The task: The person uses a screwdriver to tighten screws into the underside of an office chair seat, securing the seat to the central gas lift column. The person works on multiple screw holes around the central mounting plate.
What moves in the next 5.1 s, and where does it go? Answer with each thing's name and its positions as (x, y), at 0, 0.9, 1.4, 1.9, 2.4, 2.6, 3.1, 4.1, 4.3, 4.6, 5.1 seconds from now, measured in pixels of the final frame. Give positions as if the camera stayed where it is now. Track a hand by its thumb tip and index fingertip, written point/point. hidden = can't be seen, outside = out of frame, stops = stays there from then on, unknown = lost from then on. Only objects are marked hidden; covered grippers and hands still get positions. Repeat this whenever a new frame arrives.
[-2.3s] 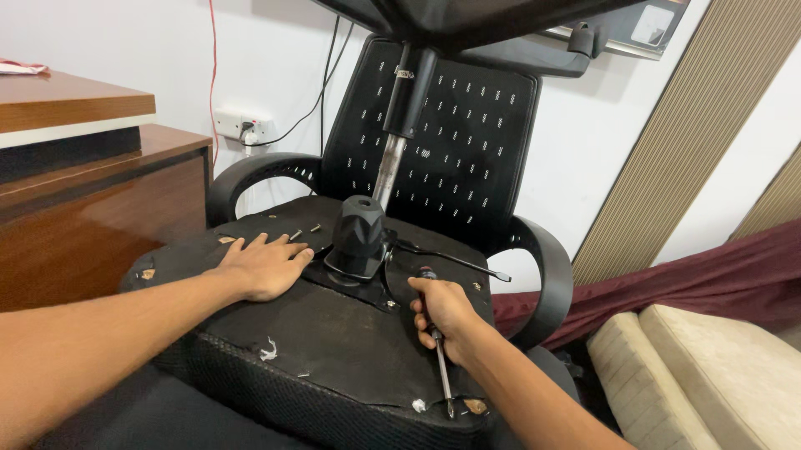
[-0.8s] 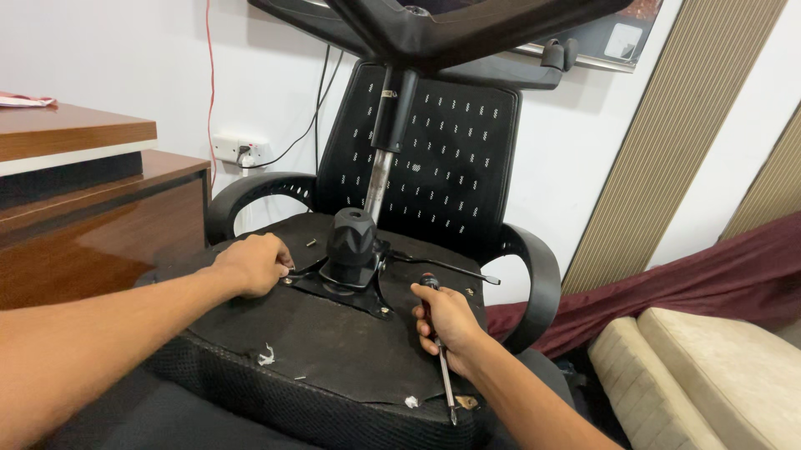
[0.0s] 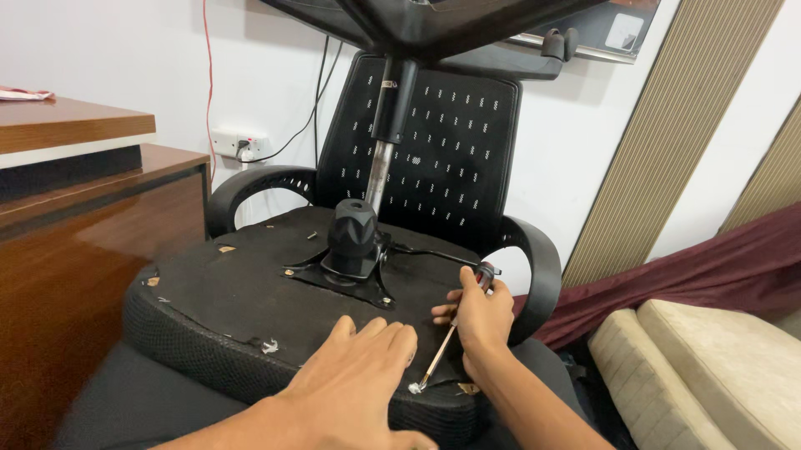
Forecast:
red and black screwdriver: (458, 319) (473, 324) (526, 330) (520, 349) (519, 285) (481, 261) (448, 285) (427, 282) (381, 319) (388, 337) (418, 302)
black chair seat with column and wheelbase: (323, 304) (317, 288) (313, 288) (317, 290) (317, 312) (309, 314) stops
small metal screw: hidden hidden hidden hidden (326, 316) (337, 332) (347, 323) hidden hidden hidden (364, 359)
black mesh-back office chair with armrests: (422, 164) (427, 162) (444, 173) (455, 178) (472, 199) (448, 195) stops
left hand: (427, 449)/(393, 360) (339, 410)/(367, 357) (290, 396)/(305, 353) (271, 388)/(286, 329) (327, 322)/(321, 336) (334, 335)/(333, 353) (344, 333)/(353, 337) (362, 368)/(371, 341) (365, 360)/(359, 354) (364, 367)/(367, 325) (361, 364)/(371, 345)
right hand: (465, 268)/(466, 279) (483, 278)/(478, 297) (530, 270)/(564, 278) (524, 277)/(523, 308) (541, 238)/(566, 248) (502, 214)/(531, 217) (451, 243)/(482, 237) (400, 268)/(421, 235) (362, 331)/(373, 315) (365, 352)/(377, 350) (397, 311)/(401, 304)

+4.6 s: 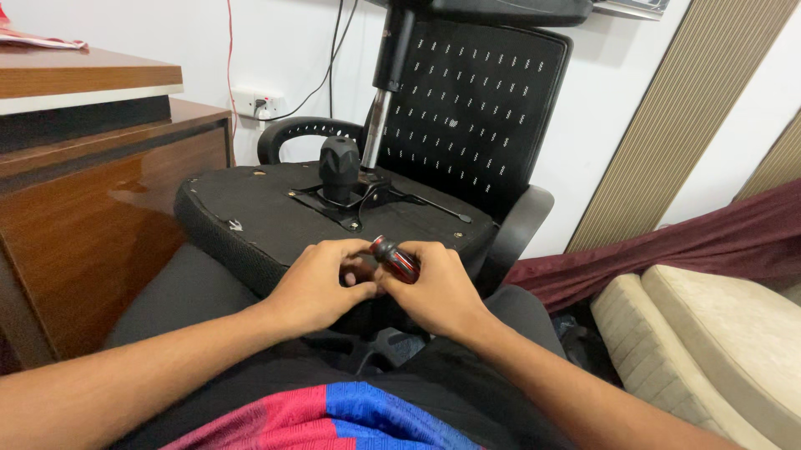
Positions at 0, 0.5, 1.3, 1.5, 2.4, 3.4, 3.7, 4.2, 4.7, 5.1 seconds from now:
red and black screwdriver: (400, 264) (429, 234) (420, 186) (414, 194) (407, 195) (410, 194) (417, 188) (421, 185) (413, 192) (408, 196)
left hand: (378, 290)/(382, 255) (376, 287)/(385, 274) (375, 279)/(384, 269) (374, 279)/(382, 270) (384, 285)/(380, 273) stops
right hand: (380, 274)/(390, 276) (409, 241)/(413, 237) (422, 138)/(449, 89) (416, 146)/(443, 98) (418, 151)/(418, 92) (416, 146)/(426, 102) (417, 131)/(433, 94) (422, 127)/(439, 93) (414, 133)/(433, 99) (401, 139)/(424, 103)

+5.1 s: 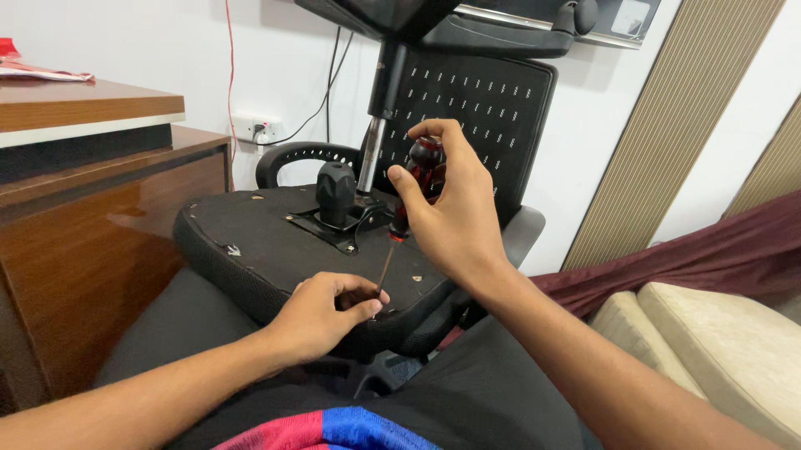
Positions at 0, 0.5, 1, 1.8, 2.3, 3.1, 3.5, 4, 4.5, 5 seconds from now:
right hand: (394, 169)/(414, 135) (420, 171)/(414, 127) (400, 169)/(403, 135) (401, 169)/(404, 140) (413, 169)/(408, 131) (415, 167)/(400, 126) (402, 170)/(403, 141) (415, 178)/(401, 138) (411, 176)/(410, 143) (395, 177)/(403, 143)

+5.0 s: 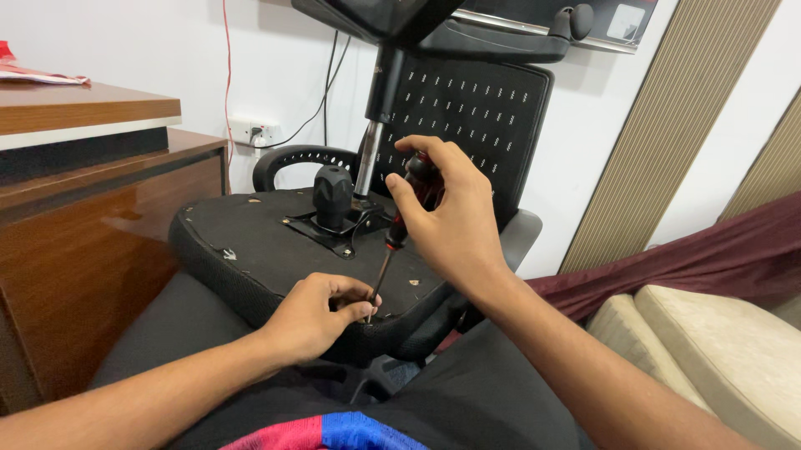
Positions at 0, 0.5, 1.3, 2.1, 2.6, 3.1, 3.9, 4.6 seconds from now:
red and black screwdriver: (397, 231) (398, 230) (398, 230) (391, 231) (410, 220) (410, 219) (408, 222) (407, 231)
right hand: (393, 181)/(401, 147) (415, 180)/(405, 141) (417, 181)/(404, 137) (390, 184)/(386, 143) (420, 154)/(422, 123) (417, 154)/(419, 123) (418, 158)/(419, 127) (412, 162)/(416, 134)

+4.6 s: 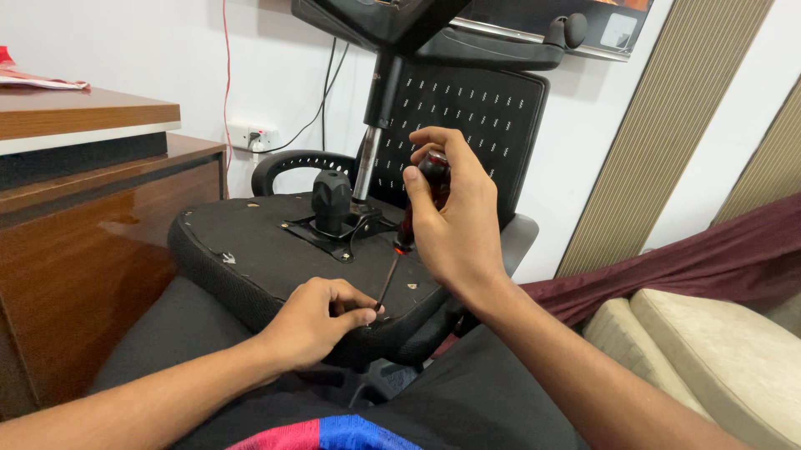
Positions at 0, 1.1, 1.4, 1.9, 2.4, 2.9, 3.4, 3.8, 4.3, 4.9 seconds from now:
right hand: (411, 167)/(415, 139) (382, 185)/(391, 153) (404, 186)/(393, 144) (400, 183)/(391, 145) (396, 181)/(395, 145) (410, 184)/(398, 139) (391, 185)/(393, 150) (410, 179)/(396, 139) (395, 179)/(398, 150) (404, 181)/(395, 142)

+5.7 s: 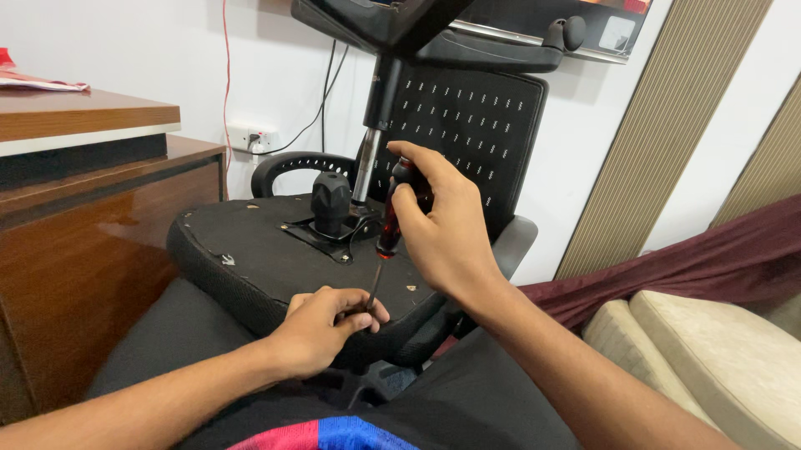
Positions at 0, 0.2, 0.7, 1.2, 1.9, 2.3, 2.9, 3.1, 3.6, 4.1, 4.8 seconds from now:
right hand: (406, 190)/(397, 150) (396, 185)/(391, 145) (378, 189)/(376, 148) (392, 184)/(391, 141) (399, 184)/(399, 144) (385, 184)/(387, 150) (392, 189)/(399, 149) (393, 187)/(396, 154) (403, 187)/(398, 151) (390, 186)/(395, 158) (394, 185)/(394, 151)

